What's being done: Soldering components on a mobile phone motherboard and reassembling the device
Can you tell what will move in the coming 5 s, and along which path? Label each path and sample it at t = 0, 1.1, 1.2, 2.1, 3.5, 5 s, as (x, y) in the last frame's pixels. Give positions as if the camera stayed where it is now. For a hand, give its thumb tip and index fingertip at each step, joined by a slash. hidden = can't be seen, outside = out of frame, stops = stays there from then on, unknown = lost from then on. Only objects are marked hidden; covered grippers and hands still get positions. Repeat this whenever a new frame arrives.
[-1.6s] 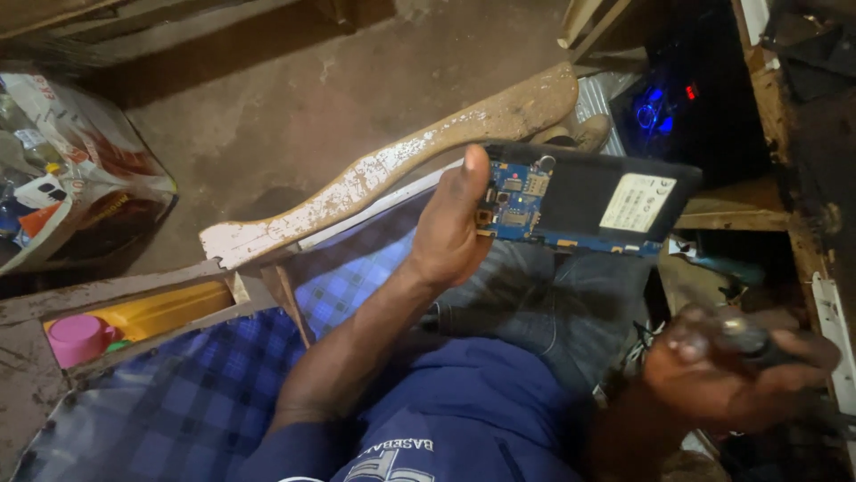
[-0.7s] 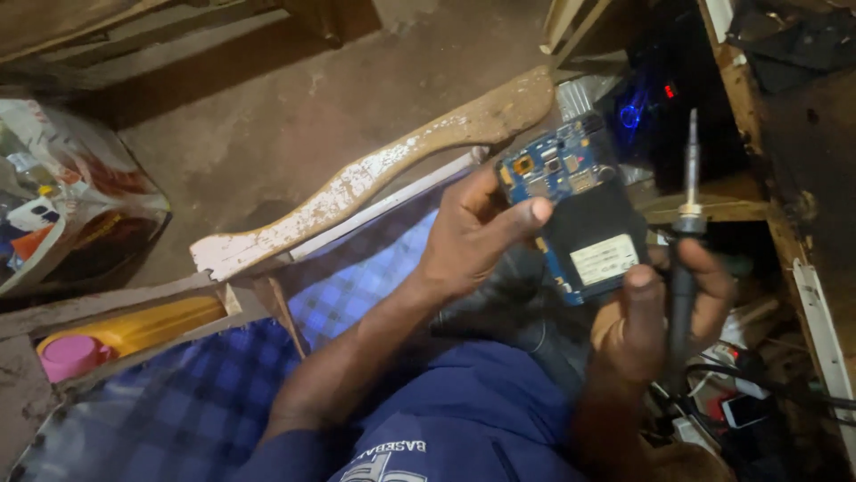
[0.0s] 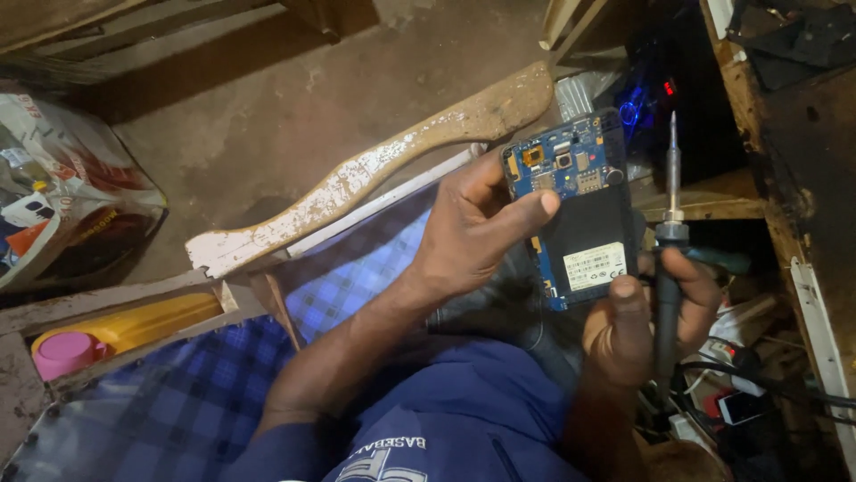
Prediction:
opened phone with blue motherboard: (575, 209) (567, 218) (572, 219) (560, 219) (554, 220) (576, 221)
black-handled soldering iron: (670, 257) (661, 263) (665, 262) (657, 265) (653, 264) (677, 268)
left hand: (555, 195)/(562, 164) (510, 193)/(526, 129) (499, 208)/(525, 129) (503, 180)/(525, 152) (496, 185)/(518, 160) (515, 184)/(520, 155)
right hand: (625, 281)/(670, 263) (617, 279)/(660, 266) (619, 281)/(663, 269) (607, 280)/(651, 270) (606, 272)/(652, 261) (637, 281)/(675, 274)

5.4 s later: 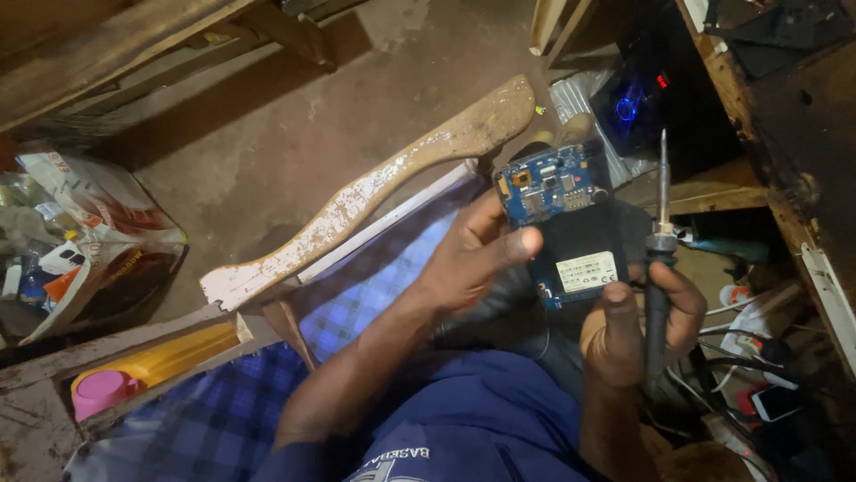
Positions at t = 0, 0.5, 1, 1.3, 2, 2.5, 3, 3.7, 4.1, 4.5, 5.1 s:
opened phone with blue motherboard: (563, 225) (560, 230) (552, 242) (552, 244) (553, 243) (554, 248) (549, 253) (550, 252) (549, 254) stops
black-handled soldering iron: (659, 266) (663, 274) (657, 285) (658, 287) (656, 288) (663, 284) (662, 362) (645, 356) (642, 354) (635, 354) (634, 355)
left hand: (536, 237)/(558, 190) (538, 228)/(561, 195) (542, 203)/(555, 194) (547, 205)/(559, 197) (547, 205)/(562, 208) (549, 214)/(558, 228) (547, 218)/(552, 235) (555, 232)/(553, 241) (553, 233)/(556, 238) (552, 233)/(549, 249) (549, 233)/(549, 245)
right hand: (618, 288)/(658, 276) (618, 299)/(661, 290) (602, 309)/(649, 306) (602, 312)/(649, 308) (606, 316)/(649, 304) (629, 313)/(661, 294) (667, 411)/(700, 391) (642, 386)/(676, 370) (644, 388)/(672, 365) (632, 385)/(666, 366) (628, 395)/(661, 372)

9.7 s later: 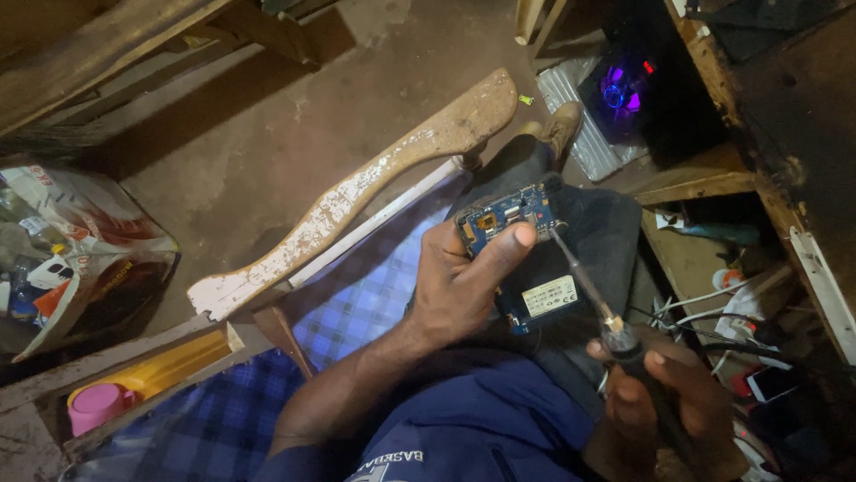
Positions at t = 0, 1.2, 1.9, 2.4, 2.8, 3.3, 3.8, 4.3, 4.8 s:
opened phone with blue motherboard: (524, 253) (528, 253) (528, 254) (531, 250) (630, 256) (781, 349) (752, 333) (737, 302) (711, 276)
black-handled soldering iron: (625, 349) (625, 348) (626, 347) (640, 344) (792, 352) outside hidden hidden hidden
left hand: (528, 230)/(530, 245) (531, 230)/(534, 240) (530, 230)/(535, 237) (532, 223)/(539, 224) (648, 208)/(643, 202) (823, 313)/(805, 311) (790, 301)/(775, 301) (771, 267)/(757, 266) (745, 242)/(730, 246)
right hand: (628, 396)/(659, 365) (635, 375)/(637, 358) (633, 381)/(658, 360) (651, 380)/(679, 353) (791, 385)/(820, 364) outside outside outside outside

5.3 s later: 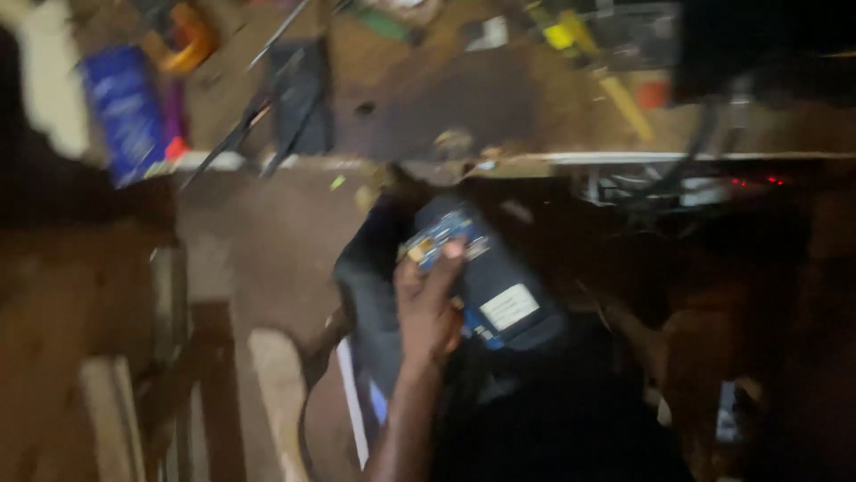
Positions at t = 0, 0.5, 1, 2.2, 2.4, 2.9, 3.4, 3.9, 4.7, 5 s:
opened phone with blue motherboard: (481, 274) (430, 345) (396, 339) (360, 411) (356, 403) (364, 431) (381, 439) (385, 427) (402, 441) (397, 455)
left hand: (457, 245)/(457, 244) (318, 328)/(360, 287) (379, 396)/(376, 363) outside outside outside outside outside outside outside

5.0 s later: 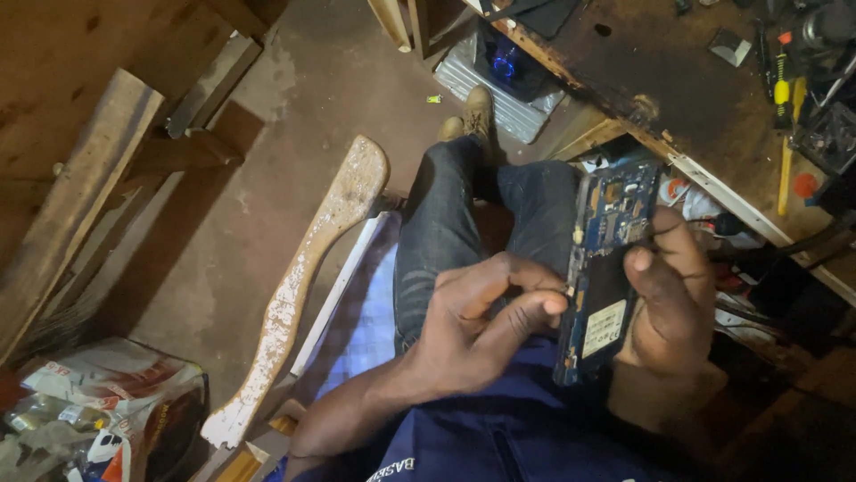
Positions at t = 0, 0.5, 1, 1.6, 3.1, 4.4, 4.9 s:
opened phone with blue motherboard: (607, 270) (603, 271) (584, 278) (575, 299) (580, 295) (598, 274) (606, 274)
left hand: (557, 299)/(562, 296) (568, 323)/(564, 287) (554, 303)/(553, 287) (537, 285)/(547, 285) (537, 278)/(546, 279) (531, 293)/(533, 282) (537, 297)/(526, 298)
right hand: (637, 254)/(620, 202) (637, 251)/(614, 212) (605, 255)/(578, 220) (591, 261)/(568, 246) (584, 257)/(549, 247) (622, 280)/(629, 225) (620, 288)/(637, 248)

